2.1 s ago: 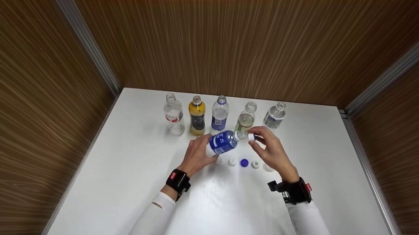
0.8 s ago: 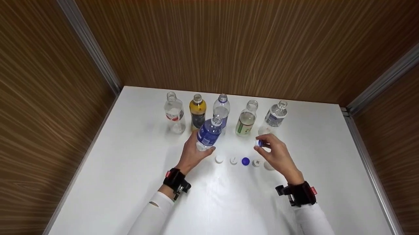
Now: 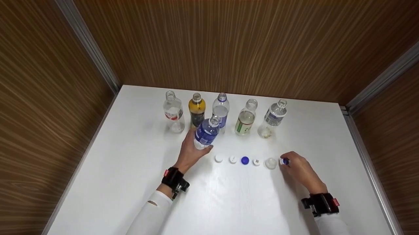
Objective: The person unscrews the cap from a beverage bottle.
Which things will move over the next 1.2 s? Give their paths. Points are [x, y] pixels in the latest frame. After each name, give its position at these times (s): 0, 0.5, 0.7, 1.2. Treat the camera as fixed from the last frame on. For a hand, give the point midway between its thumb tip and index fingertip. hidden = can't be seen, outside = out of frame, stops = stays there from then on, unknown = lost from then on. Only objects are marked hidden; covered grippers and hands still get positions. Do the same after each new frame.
right hand: [286, 160] [283, 163] [284, 161] [293, 148]

